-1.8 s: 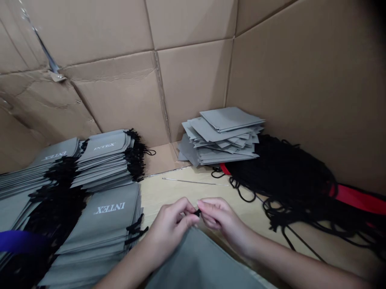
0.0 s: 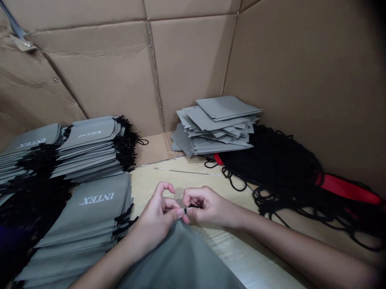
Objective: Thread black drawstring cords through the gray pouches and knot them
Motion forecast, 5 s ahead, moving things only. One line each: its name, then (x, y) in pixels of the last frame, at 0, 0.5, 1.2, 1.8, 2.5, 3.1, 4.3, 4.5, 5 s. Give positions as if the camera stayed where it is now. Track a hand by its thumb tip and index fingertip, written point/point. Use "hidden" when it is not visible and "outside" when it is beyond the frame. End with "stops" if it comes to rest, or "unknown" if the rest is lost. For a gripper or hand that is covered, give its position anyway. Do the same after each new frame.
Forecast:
gray fabric pouch: (181, 261) (189, 257) (186, 261) (182, 260) (178, 259) (189, 200) (162, 182) (168, 187) (136, 190)
black drawstring cord: (187, 210) (186, 203) (184, 201) (185, 204) (183, 200) (178, 267) (194, 189) (197, 187) (192, 171)
left hand: (187, 207)/(174, 194) (186, 208)/(185, 216) (188, 206)/(184, 210) (184, 209)/(180, 216) (181, 204)/(180, 209) (141, 176)/(142, 170) (172, 206)/(181, 182) (166, 200)/(171, 200) (125, 178)/(106, 183)
right hand: (184, 215)/(189, 213) (182, 205)/(189, 207) (184, 193)/(194, 207) (185, 197)/(200, 203) (188, 180)/(191, 198) unknown

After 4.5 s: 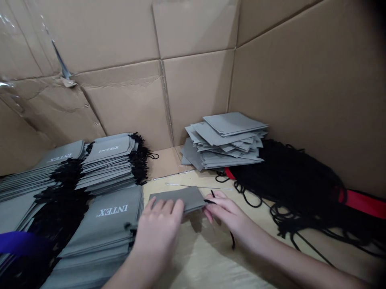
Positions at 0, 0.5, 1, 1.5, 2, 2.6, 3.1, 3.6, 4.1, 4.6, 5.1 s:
gray fabric pouch: (182, 201) (153, 203) (154, 209) (148, 211) (147, 214) (158, 205) (168, 194) (143, 217) (143, 222) (164, 229) (144, 228)
black drawstring cord: (210, 201) (205, 185) (209, 186) (206, 186) (197, 205) (196, 194) (199, 203) (199, 205) (199, 198) (197, 200) (196, 201)
left hand: (180, 214)/(185, 214) (144, 191)/(127, 195) (142, 194)/(123, 200) (139, 195)/(119, 201) (140, 198)/(119, 204) (140, 196)/(141, 202) (182, 210)/(189, 215) (186, 208)/(184, 221) (185, 208)/(185, 219) stops
right hand: (203, 202)/(210, 223) (215, 186)/(224, 202) (228, 182)/(239, 199) (223, 182)/(231, 199) (212, 187)/(197, 181) (211, 190)/(203, 191) (211, 199)/(200, 197) (204, 195)/(204, 200) (211, 189)/(207, 176) (207, 186)/(200, 185) (204, 192)/(206, 200)

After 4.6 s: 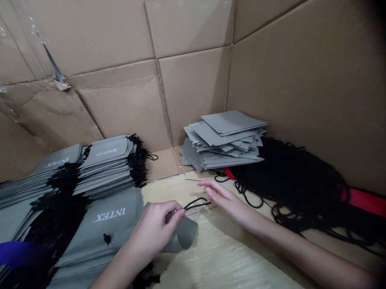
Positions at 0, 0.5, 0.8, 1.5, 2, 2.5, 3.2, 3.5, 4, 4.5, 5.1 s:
gray fabric pouch: (163, 235) (143, 234) (141, 231) (187, 266) (199, 254) (192, 252) (193, 250) (195, 251) (188, 256) (185, 276) (193, 266)
black drawstring cord: (196, 203) (196, 204) (196, 204) (195, 210) (205, 216) (201, 209) (203, 221) (204, 221) (202, 239) (201, 247) (193, 222)
left hand: (182, 211)/(185, 221) (182, 213)/(183, 221) (180, 212)/(179, 226) (199, 218)/(199, 239) (200, 222)/(202, 236) (201, 209)/(199, 234) (204, 220)/(199, 223) (207, 223)/(195, 223) (207, 249)/(195, 230) (204, 258)/(203, 246) (190, 223)/(188, 227)
right hand: (206, 188)/(199, 187) (203, 195)/(205, 203) (207, 194)/(209, 205) (191, 218)/(205, 238) (204, 206)/(211, 220) (196, 231)/(193, 224) (206, 220)/(203, 229) (211, 231)/(201, 233) unknown

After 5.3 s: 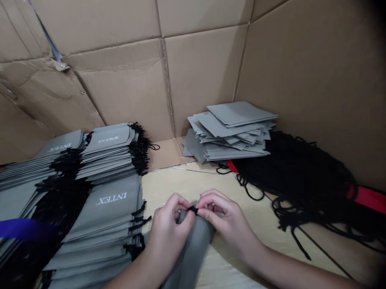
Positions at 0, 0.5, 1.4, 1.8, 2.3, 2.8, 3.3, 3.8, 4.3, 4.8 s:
gray fabric pouch: (192, 250) (195, 252) (202, 254) (203, 247) (211, 247) (198, 256) (197, 255) (195, 255) (195, 252) (205, 244)
black drawstring cord: (193, 210) (196, 213) (201, 218) (201, 218) (206, 227) (199, 216) (194, 216) (193, 214) (193, 213) (198, 218)
left hand: (191, 212)/(191, 211) (198, 213)/(194, 210) (201, 218)/(201, 217) (202, 216)/(200, 218) (202, 230)/(209, 227) (199, 220)/(198, 219) (193, 217)/(193, 216) (189, 219)/(191, 215) (190, 214)/(189, 215) (191, 222)/(193, 222)
right hand: (198, 208)/(197, 211) (200, 210)/(195, 209) (202, 210)/(202, 214) (204, 212)/(202, 217) (212, 209)/(215, 222) (203, 212)/(200, 214) (199, 214)/(201, 214) (197, 216)/(198, 217) (198, 210)/(196, 208) (197, 213)/(198, 217)

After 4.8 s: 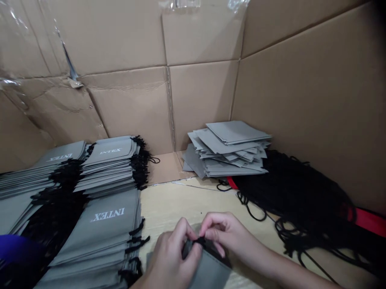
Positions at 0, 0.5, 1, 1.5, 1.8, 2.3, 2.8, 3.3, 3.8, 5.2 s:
gray fabric pouch: (208, 271) (211, 275) (211, 274) (203, 266) (202, 267) outside outside outside outside outside
black drawstring cord: (200, 241) (202, 249) (201, 243) (200, 237) (200, 233) (206, 238) (204, 236) (203, 233) (198, 236) (202, 238)
left hand: (193, 245)/(194, 245) (198, 250)/(199, 249) (200, 256)/(205, 249) (198, 239)/(204, 243) (196, 237)/(201, 240) (202, 247)/(206, 258) (199, 246)/(203, 251) (203, 237)/(201, 254) (203, 241)/(204, 229) (203, 244)/(201, 248)
right hand: (199, 235)/(200, 239) (202, 240)/(203, 249) (199, 238)/(202, 245) (201, 237)/(204, 243) (200, 225)/(203, 234) (204, 226)/(208, 235) (205, 225)/(209, 236) (204, 224)/(212, 240) (202, 223)/(212, 240) (209, 234)/(211, 241)

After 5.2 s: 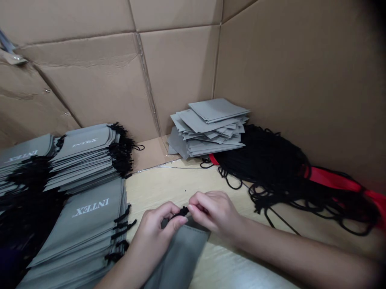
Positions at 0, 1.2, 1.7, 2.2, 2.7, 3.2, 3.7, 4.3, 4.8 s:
gray fabric pouch: (182, 257) (182, 251) (178, 256) (182, 255) (177, 256) (181, 257) (185, 257) (183, 273) (193, 269)
black drawstring cord: (183, 211) (186, 204) (184, 208) (182, 214) (180, 205) (185, 212) (188, 211) (194, 228) (191, 234)
left hand: (184, 216)/(183, 220) (178, 214)/(179, 226) (183, 209)/(177, 224) (181, 215)/(173, 233) (181, 204)/(180, 222) (187, 212)/(185, 231) (189, 214)/(184, 238) (189, 225)/(185, 247) (196, 233)/(183, 260)
right hand: (189, 206)/(191, 212) (189, 193)/(201, 202) (179, 217)/(177, 209) (181, 214)/(187, 211) (181, 206)/(183, 209) (185, 208)/(203, 219) (191, 200)/(208, 211) (185, 233)/(189, 238) (195, 232)/(200, 231)

